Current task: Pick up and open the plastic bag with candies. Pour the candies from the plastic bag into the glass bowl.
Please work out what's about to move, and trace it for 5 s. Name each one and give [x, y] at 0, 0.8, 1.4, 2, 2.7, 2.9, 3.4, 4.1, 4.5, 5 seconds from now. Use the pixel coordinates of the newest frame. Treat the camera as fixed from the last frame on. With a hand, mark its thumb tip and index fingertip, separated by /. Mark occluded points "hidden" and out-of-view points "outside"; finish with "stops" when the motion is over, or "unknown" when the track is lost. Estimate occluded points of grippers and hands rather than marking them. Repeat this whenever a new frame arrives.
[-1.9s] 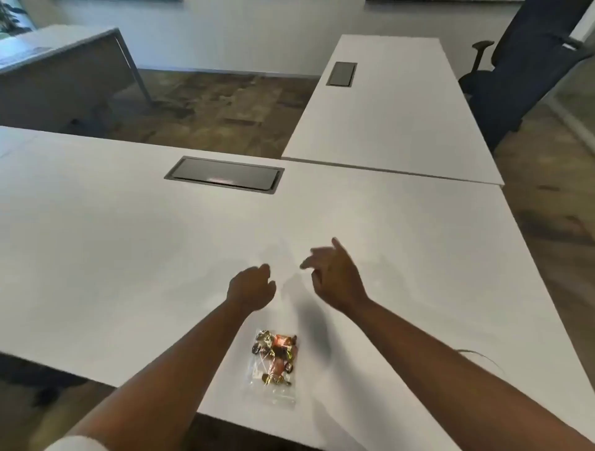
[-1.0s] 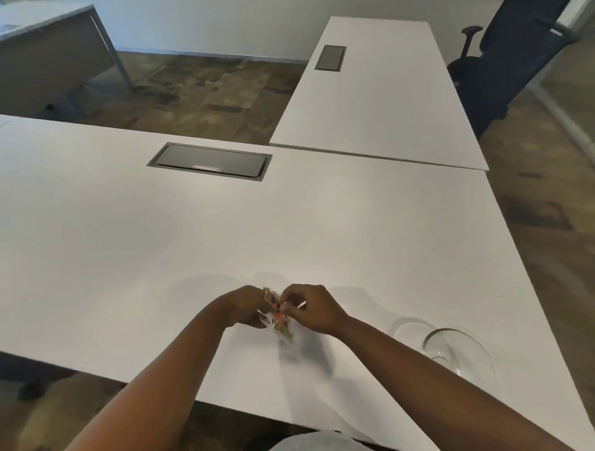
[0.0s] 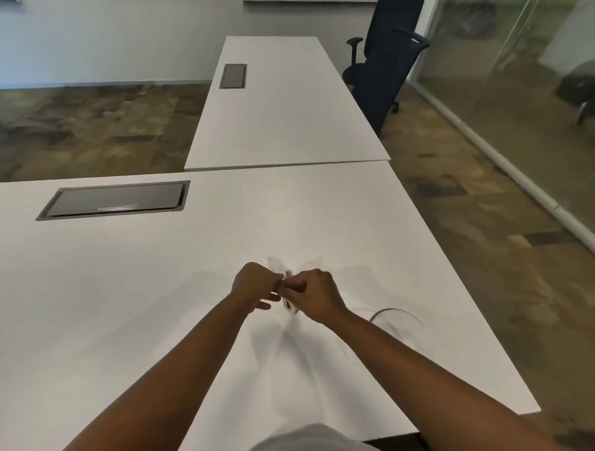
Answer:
clear plastic bag: [286, 286] [281, 290] [268, 285] [275, 277] [284, 262] [290, 259] [291, 271] [293, 250] [296, 254] [313, 246]
glass bowl: [396, 331] [386, 332] [324, 304] stops
orange and gold wrapped candies: [289, 299] [282, 300] [270, 292] [278, 284] [287, 275] [293, 274] [293, 281] [294, 263] [295, 263] [310, 256]
left hand: [284, 277]/[285, 287] [275, 275]/[271, 280] [260, 271]/[262, 279] [271, 263]/[268, 270] [287, 240]/[282, 250] [286, 246]/[288, 249] [289, 236]/[300, 246] [287, 231]/[290, 245] [275, 238]/[277, 251] [303, 229]/[304, 242]
right hand: [279, 289]/[280, 300] [401, 318]/[390, 323] [344, 295]/[340, 298] [310, 259]/[309, 262] [282, 255]/[282, 254] [291, 244]/[287, 252] [294, 232]/[292, 250] [301, 228]/[300, 245] [317, 236]/[323, 242] [332, 252]/[327, 250]

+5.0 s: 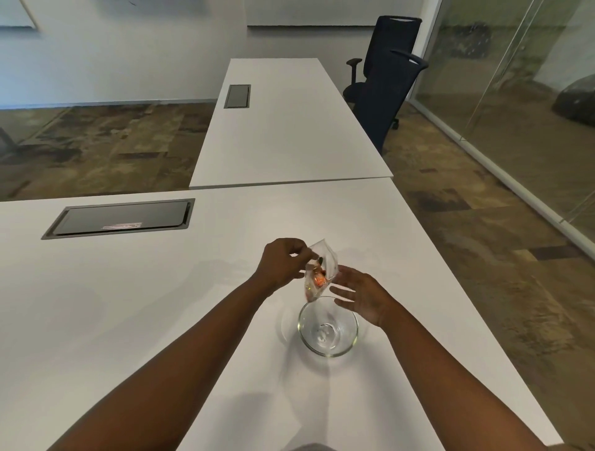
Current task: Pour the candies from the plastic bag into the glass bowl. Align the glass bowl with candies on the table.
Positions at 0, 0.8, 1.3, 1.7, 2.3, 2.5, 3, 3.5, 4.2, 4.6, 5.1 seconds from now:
clear plastic bag: [320, 270] [343, 288] [335, 299] [333, 301] [329, 305] [325, 303] [324, 292] [289, 275] [275, 353] [276, 358] [275, 375]
glass bowl: [327, 326] [327, 326] [327, 326] [327, 326] [327, 326] [327, 326] [327, 326] [327, 326] [328, 326] [328, 326] [321, 306]
orange and gold wrapped candies: [317, 279] [353, 294] [346, 303] [342, 309] [329, 323] [327, 324] [324, 330] [324, 330] [325, 330] [324, 330] [317, 309]
left hand: [309, 250]/[310, 264] [320, 299]/[326, 278] [312, 303]/[315, 302] [310, 311]/[310, 308] [306, 309]/[309, 310] [306, 308]/[307, 308] [314, 317]/[307, 300] [290, 293]/[293, 290] [272, 364]/[270, 364] [267, 352]/[253, 375] [281, 294]/[285, 296]
right hand: [338, 272]/[333, 270] [349, 313]/[347, 288] [346, 324]/[343, 301] [347, 323]/[342, 298] [353, 313]/[344, 299] [354, 297]/[342, 289] [343, 278]/[334, 281] [343, 273]/[340, 264] [344, 323]/[346, 324] [353, 324]/[345, 319] [344, 303]/[338, 301]

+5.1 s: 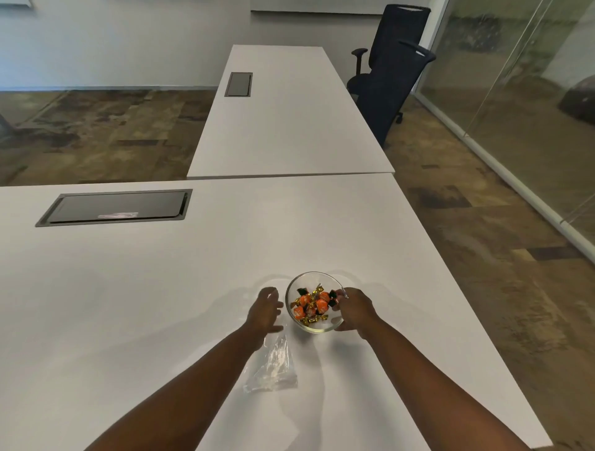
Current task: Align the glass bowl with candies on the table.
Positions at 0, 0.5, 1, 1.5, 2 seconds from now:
glass bowl: [316, 302] [305, 270] [298, 238] [298, 231] [299, 229]
orange and gold wrapped candies: [312, 305] [302, 273] [297, 239] [297, 231] [297, 230]
left hand: [277, 289]/[281, 291] [280, 260]/[293, 272] [275, 231]/[284, 242] [277, 226]/[285, 236] [279, 230]/[283, 234]
right hand: [340, 300]/[334, 297] [329, 263]/[322, 264] [320, 234]/[315, 235] [318, 229]/[313, 230] [319, 227]/[316, 227]

